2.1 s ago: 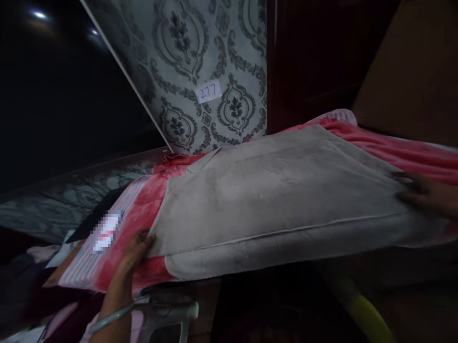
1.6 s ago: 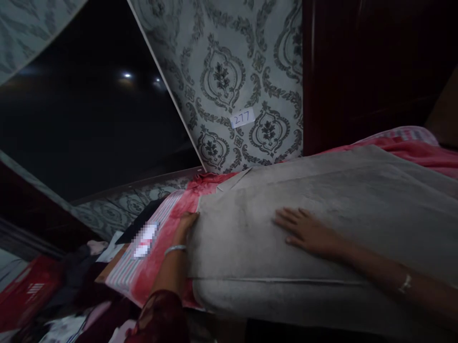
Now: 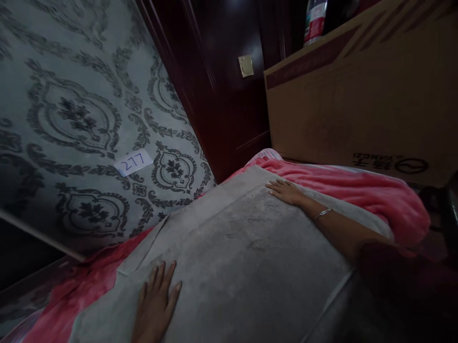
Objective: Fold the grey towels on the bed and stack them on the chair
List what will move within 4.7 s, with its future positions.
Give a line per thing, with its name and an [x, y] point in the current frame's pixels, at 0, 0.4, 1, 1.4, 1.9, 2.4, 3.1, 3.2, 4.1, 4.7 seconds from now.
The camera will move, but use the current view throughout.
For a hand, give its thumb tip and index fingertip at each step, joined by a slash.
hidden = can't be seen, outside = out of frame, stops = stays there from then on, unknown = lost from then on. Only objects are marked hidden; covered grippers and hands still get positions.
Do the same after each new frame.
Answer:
left hand: [174, 284]/[172, 265] [175, 284]/[173, 265] [116, 321]/[107, 313] outside/[105, 335] outside/[154, 335] outside outside outside outside outside/[220, 315]
right hand: [268, 192]/[264, 186] [252, 200]/[248, 193] [244, 218]/[239, 208] [239, 220]/[237, 210] [252, 260]/[243, 239] [307, 303]/[288, 278] outside/[275, 333] [297, 342]/[278, 336] [301, 282]/[285, 253] [243, 313]/[230, 283]

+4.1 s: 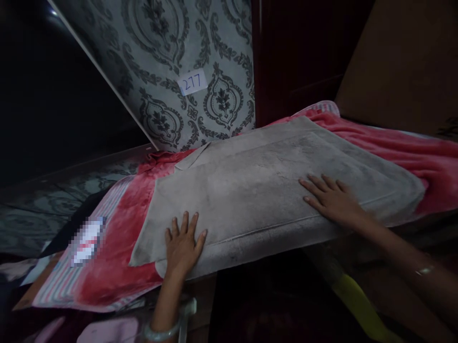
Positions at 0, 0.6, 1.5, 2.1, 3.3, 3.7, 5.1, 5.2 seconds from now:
left hand: [201, 234]/[195, 216] [249, 215]/[241, 196] [246, 217]/[242, 199] [242, 230]/[242, 210] [231, 193]/[224, 179] [211, 221]/[201, 206] [204, 205]/[220, 203] [200, 193]/[203, 186]
right hand: [304, 198]/[299, 182] [256, 199]/[250, 186] [326, 171]/[332, 158] [335, 178]/[345, 167] [222, 178]/[218, 172] [224, 181]/[221, 174] [209, 197]/[206, 188] [209, 199]/[206, 188]

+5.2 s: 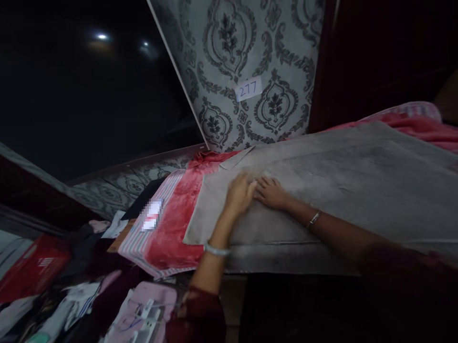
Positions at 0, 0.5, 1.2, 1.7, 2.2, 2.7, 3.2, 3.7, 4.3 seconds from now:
left hand: [254, 188]/[254, 183] [238, 197]/[233, 187] [247, 185]/[241, 180] [289, 181]/[289, 171] [290, 181]/[288, 170] [378, 200]/[382, 182] [402, 223]/[428, 211] [438, 256]/outside [336, 193]/[330, 175]
right hand: [254, 197]/[250, 187] [285, 255]/[267, 234] [343, 226]/[326, 207] [315, 229]/[295, 209] [353, 226]/[334, 201] [389, 167]/[378, 157] [369, 161]/[361, 151] [366, 164]/[359, 154] [367, 167]/[359, 156]

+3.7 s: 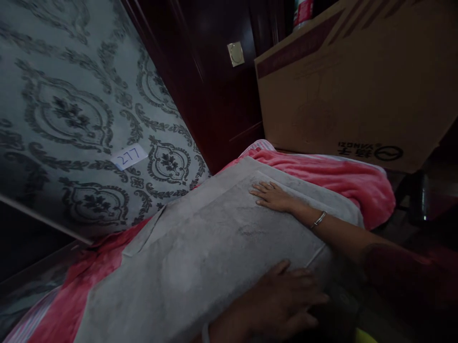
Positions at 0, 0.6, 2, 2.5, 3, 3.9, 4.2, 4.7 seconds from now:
grey towel: [211, 250] [211, 250] [227, 263] [221, 295] [212, 281] [214, 268] [215, 266] [219, 262]
left hand: [316, 316]/[330, 289] [244, 246]/[236, 225] outside [105, 300]/[100, 306] [213, 245]/[214, 249] [164, 275]/[162, 265] [169, 270]/[164, 260] [178, 272]/[166, 260]

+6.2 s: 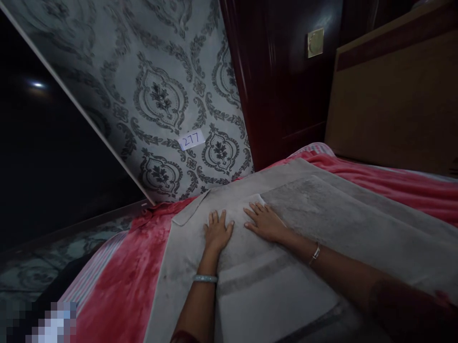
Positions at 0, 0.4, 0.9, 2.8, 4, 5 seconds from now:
grey towel: [261, 262] [261, 262] [261, 262] [264, 255] [267, 254] [276, 255]
left hand: [231, 222]/[224, 212] [232, 223]/[225, 212] [231, 221]/[224, 211] [230, 217]/[241, 219] [226, 209]/[224, 212] [251, 219]/[244, 207]
right hand: [244, 223]/[243, 209] [242, 216]/[242, 204] [253, 215]/[252, 203] [254, 256]/[241, 241] [265, 314]/[244, 292] outside/[248, 304]

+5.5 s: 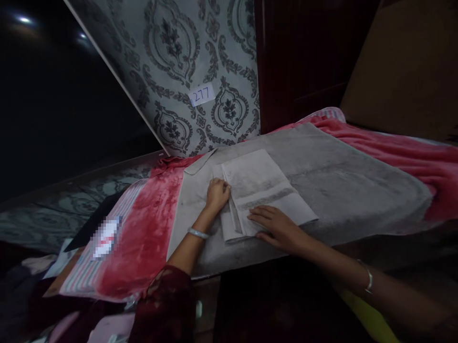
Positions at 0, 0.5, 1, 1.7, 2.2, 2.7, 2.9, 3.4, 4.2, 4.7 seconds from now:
grey towel: [260, 192] [258, 193] [258, 191] [259, 194] [259, 194] [258, 192] [258, 192] [258, 192] [258, 185] [300, 169]
left hand: [229, 188]/[230, 187] [231, 229]/[239, 226] [227, 229]/[234, 232] [222, 166]/[220, 163] [222, 165]/[222, 165] [250, 169]/[250, 161] [250, 169]/[250, 161] [220, 198]/[218, 192] [229, 216]/[227, 205] [220, 201]/[213, 193]
right hand: [257, 234]/[245, 220] [257, 220]/[244, 213] [241, 241]/[234, 218] [241, 230]/[230, 223] [240, 239]/[230, 229] [247, 231]/[232, 209] [247, 231]/[232, 210] [246, 229]/[236, 211] [263, 206]/[240, 191] [361, 132]/[358, 129]

